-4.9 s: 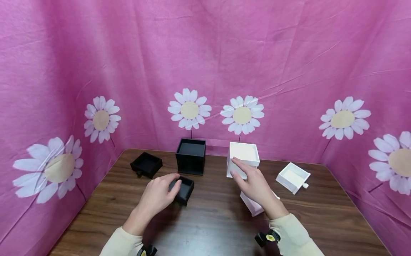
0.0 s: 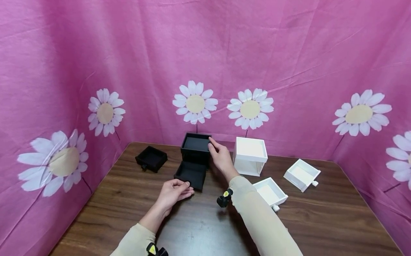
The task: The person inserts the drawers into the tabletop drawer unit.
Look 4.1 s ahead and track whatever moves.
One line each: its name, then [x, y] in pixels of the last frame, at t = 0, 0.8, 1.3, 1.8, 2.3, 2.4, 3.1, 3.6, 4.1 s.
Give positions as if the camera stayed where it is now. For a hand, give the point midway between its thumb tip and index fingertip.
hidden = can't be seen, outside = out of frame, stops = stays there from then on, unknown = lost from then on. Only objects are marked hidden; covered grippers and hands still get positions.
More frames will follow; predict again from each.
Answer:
black drawer with knob: [191, 176] [193, 172] [193, 172] [192, 172] [193, 172] [193, 172] [194, 169] [194, 168] [195, 166]
left hand: [192, 187] [196, 184] [196, 184] [195, 185] [196, 184] [196, 184] [197, 181] [197, 178] [198, 174]

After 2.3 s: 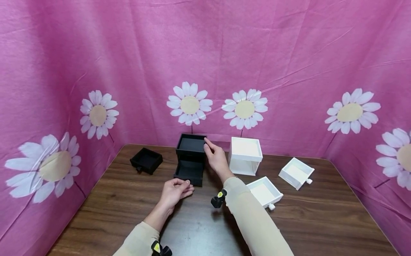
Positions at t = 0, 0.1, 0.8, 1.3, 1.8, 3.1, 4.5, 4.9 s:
black drawer with knob: [189, 173] [189, 173] [189, 170] [189, 169] [190, 167] stops
left hand: [192, 185] [192, 185] [193, 182] [192, 179] [194, 175] [194, 170] [171, 175] [161, 175]

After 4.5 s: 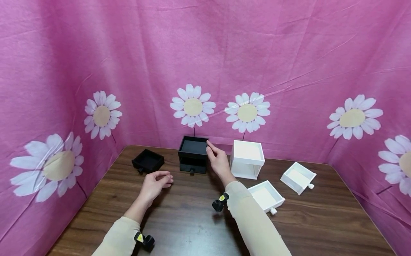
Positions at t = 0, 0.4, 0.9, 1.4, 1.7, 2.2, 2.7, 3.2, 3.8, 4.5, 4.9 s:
black drawer with knob: [148, 161] [148, 161] [148, 161] [148, 161] [148, 161] [148, 161] [148, 162] [148, 162] [148, 163] [149, 166] [154, 168]
left hand: [173, 176] [162, 177] [152, 178] [145, 175] [142, 174] [140, 174] [142, 172] [143, 172] [145, 172] [146, 174] [151, 176]

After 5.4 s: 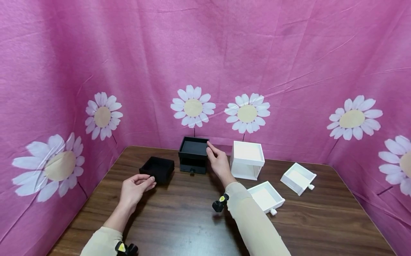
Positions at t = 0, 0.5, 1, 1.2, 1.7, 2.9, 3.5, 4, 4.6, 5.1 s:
black drawer with knob: [157, 170] [162, 172] [169, 174] [173, 175] [178, 175] [187, 173] [188, 171] [189, 170] stops
left hand: [155, 179] [160, 182] [167, 185] [171, 187] [178, 187] [188, 185] [189, 183] [191, 181] [191, 180] [192, 176]

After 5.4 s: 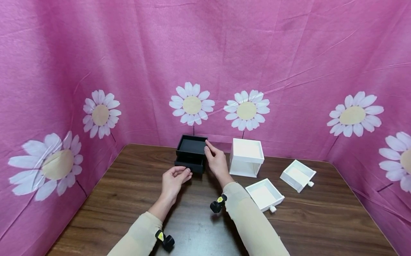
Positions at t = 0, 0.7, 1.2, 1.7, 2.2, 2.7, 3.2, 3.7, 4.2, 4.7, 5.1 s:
left hand: [192, 171] [194, 167] [194, 164] [194, 164] [194, 169] [194, 171] [195, 173] [199, 173] [207, 172] [214, 170] [221, 167]
right hand: [209, 144] [209, 144] [209, 144] [210, 144] [209, 143] [209, 144] [210, 144] [212, 145] [217, 148] [223, 150] [230, 150]

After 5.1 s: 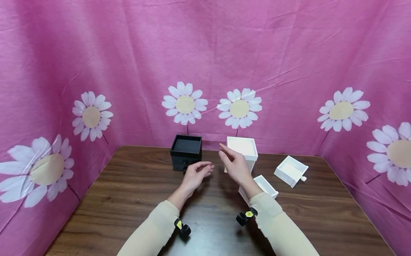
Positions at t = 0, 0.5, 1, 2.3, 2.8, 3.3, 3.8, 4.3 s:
left hand: [216, 166] [219, 162] [224, 156] [230, 145] [233, 144] stops
right hand: [224, 148] [232, 151] [240, 155] [266, 171] [270, 175] [278, 180] [284, 195] [277, 205]

